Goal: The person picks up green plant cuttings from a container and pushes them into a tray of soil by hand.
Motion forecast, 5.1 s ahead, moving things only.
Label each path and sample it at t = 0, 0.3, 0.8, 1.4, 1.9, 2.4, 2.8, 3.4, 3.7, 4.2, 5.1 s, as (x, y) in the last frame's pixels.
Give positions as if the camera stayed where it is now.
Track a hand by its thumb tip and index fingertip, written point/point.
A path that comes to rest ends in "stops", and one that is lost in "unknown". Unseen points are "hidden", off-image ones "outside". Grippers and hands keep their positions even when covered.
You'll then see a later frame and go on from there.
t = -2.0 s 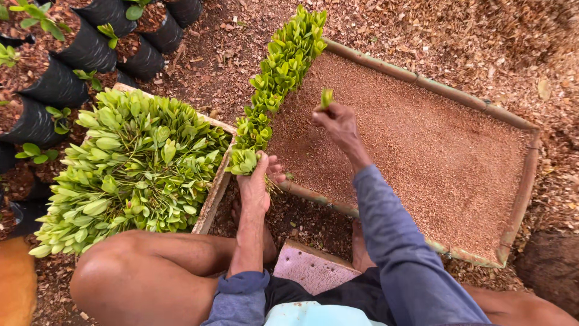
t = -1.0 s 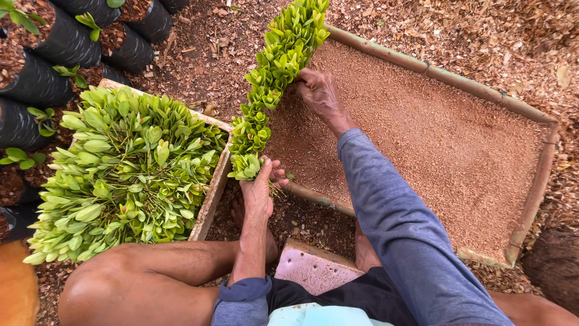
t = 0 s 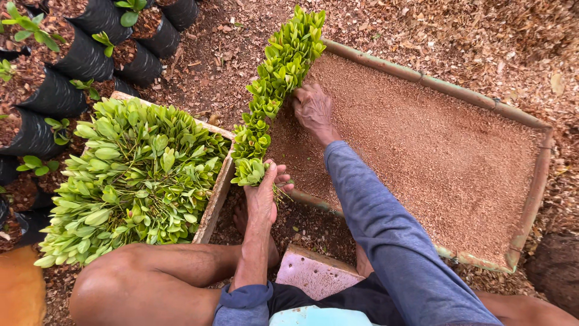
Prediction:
green leafy cutting: hidden hidden (268, 179) (300, 90) (283, 93) (282, 93) hidden hidden hidden hidden hidden
green leafy cutting: hidden hidden hidden hidden hidden hidden hidden hidden (309, 105) (285, 96) (281, 104)
left hand: (274, 164)/(272, 161) (269, 160)/(272, 154) (256, 158)/(258, 149) (258, 161)/(261, 156) (259, 162)/(262, 157) (262, 161)/(265, 157) (264, 161)/(268, 155) (272, 160)/(272, 149) (262, 163)/(264, 160) (267, 164)/(269, 161) (263, 158)/(270, 152)
right hand: (298, 98)/(298, 102) (294, 102)/(296, 105) (287, 181)/(282, 180) (297, 106)/(296, 104) (288, 103)/(290, 101) (290, 105)/(291, 103) (292, 105)/(290, 106) (279, 182)/(276, 179) (301, 115)/(302, 113) (289, 107)/(288, 105) (290, 113)/(289, 115)

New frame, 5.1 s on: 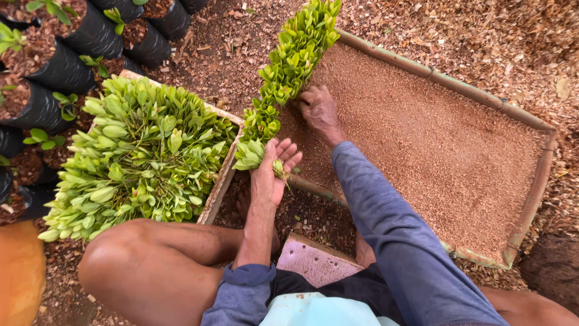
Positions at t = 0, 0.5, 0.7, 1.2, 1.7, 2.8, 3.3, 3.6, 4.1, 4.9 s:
bunch of green cuttings: (252, 156) (236, 159) (225, 159) (238, 158) (243, 158) (253, 150) (237, 155) (247, 154) (250, 153) (254, 152)
green leafy cutting: (280, 169) (270, 166) (302, 125) (286, 96) (285, 97) hidden hidden hidden hidden hidden
green leafy cutting: hidden hidden hidden hidden hidden hidden (325, 114) (293, 95) (290, 93) (288, 95)
left hand: (272, 143)/(279, 138) (249, 141)/(258, 132) (239, 145)/(248, 136) (257, 146)/(264, 144) (262, 147)/(268, 145) (265, 143)/(266, 140) (253, 144)/(247, 141) (265, 146)/(261, 146) (267, 147)/(265, 149) (273, 145)/(274, 152)
right hand: (300, 102)/(299, 103) (292, 176)/(284, 166) (315, 149)/(307, 146) (292, 108)/(293, 105) (292, 109)/(292, 108) (285, 155)/(283, 153) (315, 129)/(313, 125) (294, 105)/(293, 103) (287, 101)/(286, 97) (292, 110)/(295, 110)

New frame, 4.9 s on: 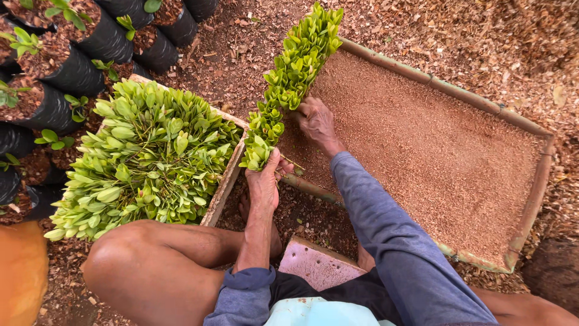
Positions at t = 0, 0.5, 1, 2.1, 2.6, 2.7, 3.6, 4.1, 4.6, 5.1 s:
green leafy cutting: hidden hidden (312, 114) (287, 108) hidden hidden hidden hidden hidden hidden
left hand: (276, 147)/(277, 154) (283, 149)/(279, 158) (267, 149)/(269, 150) (278, 151)/(276, 155) (261, 147)/(269, 143) (261, 148)/(268, 141) (273, 154)/(272, 153) (274, 155)/(274, 153) (276, 155)/(275, 152) (280, 155)/(279, 153)
right hand: (295, 114)/(297, 115) (288, 173)/(282, 169) (300, 136)/(299, 134) (292, 121)/(293, 122) (290, 124)/(294, 124) (293, 119)/(295, 118) (292, 120)/(290, 120) (289, 121)/(287, 118) (289, 122)/(286, 120) (292, 121)/(289, 124)

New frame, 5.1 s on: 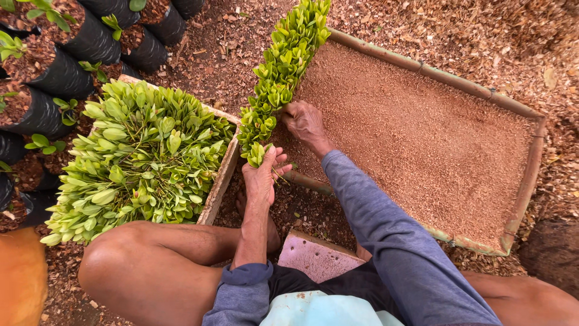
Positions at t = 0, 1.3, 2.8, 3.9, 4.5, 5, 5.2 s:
bunch of green cuttings: (256, 155) (241, 160) (244, 162) hidden hidden hidden hidden
green leafy cutting: hidden (293, 115) (275, 112) hidden hidden hidden hidden
left hand: (274, 148)/(273, 146) (252, 145)/(256, 143) (255, 145)/(266, 144) (265, 156)/(259, 150) (267, 155)/(260, 149) (274, 156)/(268, 150) (277, 159)/(270, 151)
right hand: (285, 113)/(282, 116) (300, 138)/(298, 138) (282, 127)/(280, 128) (278, 129)/(278, 125) (278, 126)/(274, 122) (279, 135)/(281, 130) (275, 133)/(279, 132)

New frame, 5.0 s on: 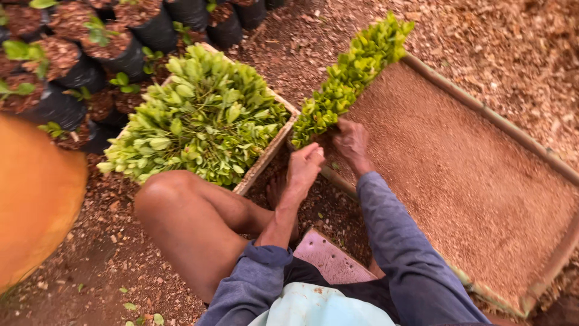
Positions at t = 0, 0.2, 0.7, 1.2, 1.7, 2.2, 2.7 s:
left hand: (324, 150)/(318, 144) (327, 154)/(321, 146) (338, 176)/(341, 182) (227, 253)/(238, 240) (258, 288)/(266, 267) (248, 267)/(257, 252) (262, 249)/(267, 239)
right hand: (333, 133)/(335, 130) (330, 130)/(334, 130) (338, 133)/(337, 128) (338, 128)/(336, 124) (228, 129)/(234, 140) (226, 136)/(237, 130) (226, 139)/(232, 132)

